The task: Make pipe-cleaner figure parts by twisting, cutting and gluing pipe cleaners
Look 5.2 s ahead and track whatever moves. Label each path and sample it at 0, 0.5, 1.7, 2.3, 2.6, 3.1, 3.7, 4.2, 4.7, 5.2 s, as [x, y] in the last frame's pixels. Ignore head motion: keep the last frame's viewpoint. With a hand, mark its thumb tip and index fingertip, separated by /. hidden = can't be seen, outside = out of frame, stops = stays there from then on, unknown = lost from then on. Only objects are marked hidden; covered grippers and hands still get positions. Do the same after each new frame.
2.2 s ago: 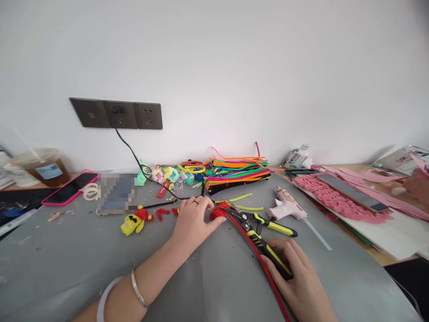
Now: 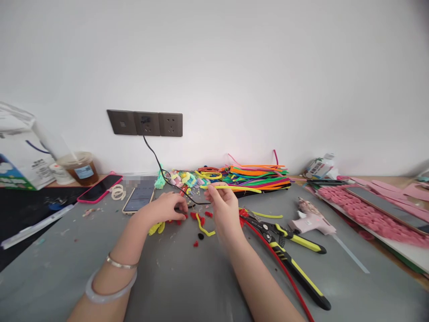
yellow pipe cleaner: [231, 188] [226, 194] [224, 196] [222, 196] [221, 195] [217, 191] [214, 191] stops
short red pipe cleaner piece: [186, 215] hidden hidden hidden [196, 192] [198, 196] stops
left hand: [186, 217]/[185, 217] [194, 195]/[192, 200] [201, 188]/[200, 184] [199, 187]/[195, 187] [197, 186]/[193, 186] [196, 187]/[193, 188] [198, 189]/[194, 191] stops
right hand: [209, 185]/[211, 188] [207, 188]/[207, 191] [204, 190]/[204, 194] [206, 189]/[204, 193] [206, 189]/[204, 193] [206, 191]/[203, 197] [207, 193]/[203, 197] [207, 194]/[204, 201] [207, 196]/[205, 196] [206, 197]/[206, 201]

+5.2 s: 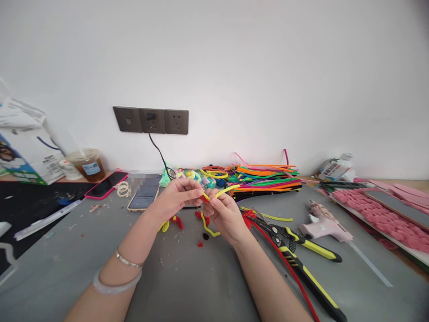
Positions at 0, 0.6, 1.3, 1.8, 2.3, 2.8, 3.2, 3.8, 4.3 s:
yellow pipe cleaner: [219, 192] [214, 192] [225, 190] [223, 194] [225, 191] [223, 193] [228, 191] stops
short red pipe cleaner piece: [204, 199] [205, 204] [195, 213] [191, 210] [191, 210] [191, 210] [191, 210] [191, 210] hidden
left hand: [203, 192]/[199, 192] [205, 196]/[202, 197] [198, 208]/[192, 206] [205, 186]/[201, 198] [209, 198]/[201, 206] [210, 204]/[197, 213] [211, 197]/[207, 197] [212, 195]/[209, 196] [214, 189]/[211, 190]
right hand: [212, 198]/[211, 202] [212, 201]/[208, 206] [215, 191]/[214, 193] [206, 193]/[206, 196] [212, 191]/[212, 193] [209, 197]/[211, 197] [215, 190]/[219, 193] [217, 188]/[222, 190] [216, 190]/[220, 189]

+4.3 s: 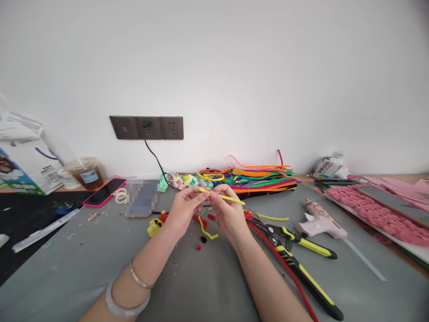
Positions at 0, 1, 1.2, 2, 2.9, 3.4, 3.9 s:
yellow pipe cleaner: [222, 196] [210, 191] [207, 194] [220, 188] [218, 189] stops
left hand: [210, 192]/[207, 194] [210, 204]/[208, 211] [210, 210]/[207, 216] [206, 195]/[207, 197] [208, 195]/[209, 195] [207, 194]/[208, 194] [207, 196]/[208, 199]
right hand: [211, 193]/[215, 192] [209, 198]/[208, 201] [207, 203]/[205, 203] [213, 191]/[213, 193] [217, 188]/[216, 188] [212, 192]/[211, 192] [208, 194]/[209, 197]

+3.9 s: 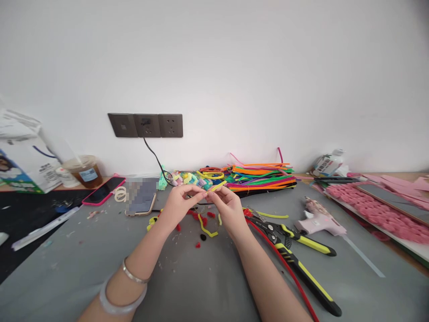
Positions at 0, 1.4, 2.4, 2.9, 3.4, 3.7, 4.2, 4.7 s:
yellow pipe cleaner: [214, 188] [210, 189] [213, 197] [209, 197] [212, 193] stops
left hand: [206, 194]/[207, 197] [204, 198]/[203, 203] [207, 189]/[204, 198] [208, 206]/[204, 215] [208, 201]/[207, 200] [208, 196]/[205, 197] [204, 197]/[204, 199] [210, 191]/[207, 191]
right hand: [208, 192]/[208, 195] [205, 196]/[209, 200] [211, 196]/[206, 199] [207, 202]/[209, 200] [208, 196]/[210, 199] [213, 189]/[210, 195] [209, 194]/[211, 195] [213, 192]/[214, 195]

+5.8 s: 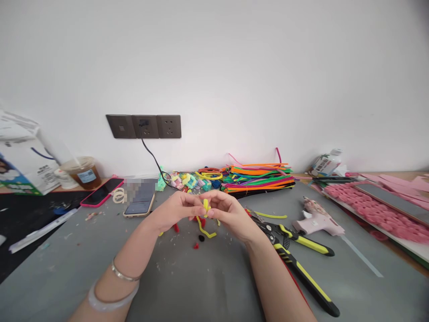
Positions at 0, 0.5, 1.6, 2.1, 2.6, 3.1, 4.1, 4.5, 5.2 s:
yellow pipe cleaner: [206, 206] [208, 198] [206, 195] [195, 211] [192, 226] [192, 229] [193, 189] [194, 187] [197, 188]
yellow pipe cleaner: [271, 216] [271, 216] [271, 216] [267, 216] [268, 183] [218, 186] stops
left hand: [210, 211]/[202, 220] [207, 201]/[206, 205] [205, 194]/[203, 199] [196, 209]/[193, 213] [192, 226]/[190, 225] [191, 227]/[190, 227] [195, 192]/[193, 188] [197, 191]/[195, 188] [198, 188]/[194, 190]
right hand: [205, 212]/[201, 200] [207, 198]/[207, 199] [218, 191]/[214, 184] [272, 215]/[268, 216] [283, 197]/[283, 198] [212, 189]/[214, 196] [211, 182]/[212, 185] [209, 183]/[210, 186] [208, 185]/[210, 190]

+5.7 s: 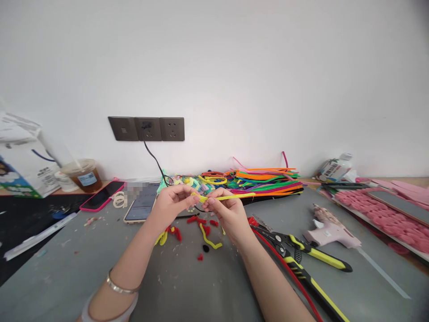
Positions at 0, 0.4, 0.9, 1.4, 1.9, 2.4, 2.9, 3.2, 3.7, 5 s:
yellow pipe cleaner: [200, 199] [199, 199] [200, 202] [200, 204] [202, 212] [197, 228] stops
yellow pipe cleaner: [229, 198] [228, 198] [230, 200] [227, 200] [221, 198] [226, 192] [227, 199] [218, 187] [214, 190] [228, 189]
left hand: [202, 197]/[198, 200] [202, 196]/[199, 201] [203, 201]/[201, 203] [203, 203]/[200, 207] [206, 210]/[201, 215] [203, 222]/[198, 227] [205, 199]/[200, 207] [208, 202]/[199, 210] [212, 213]/[204, 222] [208, 202]/[204, 211]
right hand: [208, 197]/[209, 199] [207, 199]/[209, 201] [206, 204]/[208, 205] [206, 207]/[207, 209] [209, 211]/[207, 216] [210, 197]/[212, 199] [203, 204]/[206, 204] [210, 195]/[209, 200] [209, 198]/[206, 199] [209, 195]/[213, 202]

